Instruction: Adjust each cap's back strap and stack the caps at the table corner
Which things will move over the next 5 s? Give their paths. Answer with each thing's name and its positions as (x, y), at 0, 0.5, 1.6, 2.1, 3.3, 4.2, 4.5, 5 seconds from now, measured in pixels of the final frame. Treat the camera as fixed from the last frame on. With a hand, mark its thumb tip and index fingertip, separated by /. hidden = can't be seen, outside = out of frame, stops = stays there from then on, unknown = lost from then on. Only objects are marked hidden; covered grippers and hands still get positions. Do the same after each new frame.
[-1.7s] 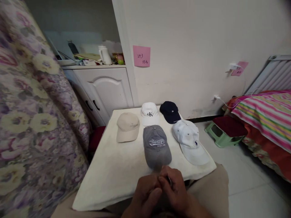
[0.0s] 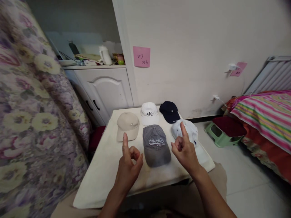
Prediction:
beige baseball cap: (128, 126) (128, 126) (128, 126) (128, 126) (127, 126) (161, 186) (168, 200) outside
left hand: (141, 153)/(124, 134) (141, 153)/(124, 134) (142, 148)/(126, 131) (141, 143)/(125, 126) (126, 137)/(123, 133) (142, 188)/(147, 181) (136, 182)/(145, 176) (151, 179)/(151, 175)
right hand: (175, 144)/(182, 123) (174, 144)/(182, 123) (173, 141)/(181, 122) (171, 135)/(177, 117) (154, 176)/(161, 181) (182, 156)/(176, 157) (184, 163)/(181, 163) (193, 173)/(187, 171)

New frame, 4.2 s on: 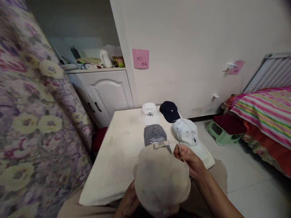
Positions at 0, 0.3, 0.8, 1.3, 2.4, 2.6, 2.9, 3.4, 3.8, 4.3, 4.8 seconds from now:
beige baseball cap: (162, 179) (167, 188) (172, 197) (172, 203) (165, 204) (157, 195) (154, 195) (151, 194) (165, 198) (162, 214) outside
left hand: (144, 183)/(149, 178) (138, 178)/(147, 172) (152, 172)/(152, 169) (159, 176)/(157, 177) (151, 167)/(151, 166) (150, 164)/(150, 163) (151, 166)/(150, 165) (144, 163)/(145, 162) (148, 173)/(149, 165) (143, 179)/(147, 172) (140, 186)/(144, 181)
right hand: (181, 152)/(176, 153) (183, 158)/(180, 158) (191, 165)/(186, 165) (172, 181)/(166, 165) (157, 170)/(152, 163) (156, 168)/(148, 166) (155, 168)/(155, 169) (151, 163)/(150, 160) (156, 173)/(161, 170) (151, 176)/(157, 178) (148, 183)/(155, 184)

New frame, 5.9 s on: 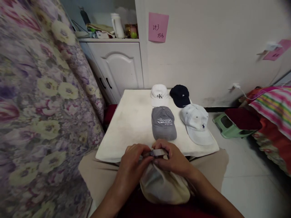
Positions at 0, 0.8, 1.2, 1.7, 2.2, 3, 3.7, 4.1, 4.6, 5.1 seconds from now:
beige baseball cap: (164, 182) (161, 180) (162, 182) (163, 180) (163, 177) (156, 158) (155, 148) (129, 139) (127, 84) (130, 105)
left hand: (150, 156)/(150, 154) (151, 153)/(153, 151) (153, 154)/(156, 148) (153, 154)/(155, 149) (149, 150)/(149, 147) (139, 138)/(135, 129) (134, 148)/(140, 144) (115, 155)/(113, 142) (121, 96)/(121, 93) (119, 111)/(120, 112)
right hand: (155, 162)/(157, 156) (159, 153)/(149, 148) (158, 156)/(149, 146) (156, 152)/(153, 146) (174, 138)/(174, 136) (179, 177)/(170, 158) (174, 132)/(170, 130) (153, 146)/(150, 150) (155, 150)/(154, 153) (155, 150)/(154, 153)

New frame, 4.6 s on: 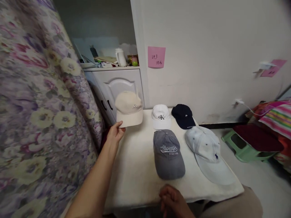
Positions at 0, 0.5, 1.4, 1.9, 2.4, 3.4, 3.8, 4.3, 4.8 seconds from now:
beige baseball cap: (129, 109) (132, 130) stops
gray "Always" baseball cap: (168, 153) (168, 153) (168, 153) (175, 154) (179, 168) hidden hidden hidden hidden
left hand: (123, 121)/(122, 118) (119, 138)/(121, 137) (126, 154)/(123, 151) (155, 165)/(153, 163) (150, 157)/(155, 160) (166, 208)/(167, 199) outside/(170, 215) outside/(169, 217) outside
right hand: (162, 196)/(161, 198) (162, 195)/(161, 197) (192, 173)/(192, 172) (188, 169)/(188, 169) (187, 181)/(185, 179) unknown

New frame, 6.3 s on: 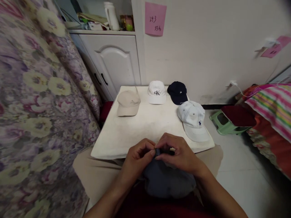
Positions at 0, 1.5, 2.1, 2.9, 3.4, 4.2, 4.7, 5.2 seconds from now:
gray "Always" baseball cap: (169, 178) (166, 173) (165, 172) (164, 170) (158, 166) (161, 140) (160, 149) (161, 155)
left hand: (157, 151)/(155, 156) (158, 149)/(153, 149) (157, 147)/(156, 145) (154, 143)/(150, 142) (145, 134)/(142, 135) (142, 117)/(144, 115) (146, 137)/(147, 124) (148, 138)/(148, 127)
right hand: (156, 159)/(156, 151) (159, 148)/(160, 145) (159, 146)/(163, 146) (169, 140)/(170, 142) (178, 169)/(163, 148) (179, 144)/(175, 137) (180, 149)/(172, 143) (181, 138)/(171, 137)

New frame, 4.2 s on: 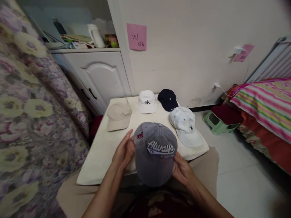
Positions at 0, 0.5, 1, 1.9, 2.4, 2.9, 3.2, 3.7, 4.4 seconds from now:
gray "Always" baseball cap: (155, 153) (155, 163) (157, 169) (156, 171) (153, 168) (134, 133) (114, 86) (115, 112) (115, 117)
left hand: (132, 131)/(135, 129) (138, 152)/(139, 138) (140, 153)/(141, 140) (133, 163)/(139, 162) (136, 191)/(141, 171) (121, 140)/(126, 128) (103, 91)/(102, 85) (109, 119)/(107, 114) (107, 127)/(104, 123)
right hand: (173, 156)/(168, 147) (174, 161)/(166, 154) (175, 148)/(165, 148) (168, 148)/(163, 146) (164, 148)/(160, 148) (161, 147)/(154, 147) (155, 153)/(153, 152) (155, 155)/(153, 155) (155, 155)/(152, 155)

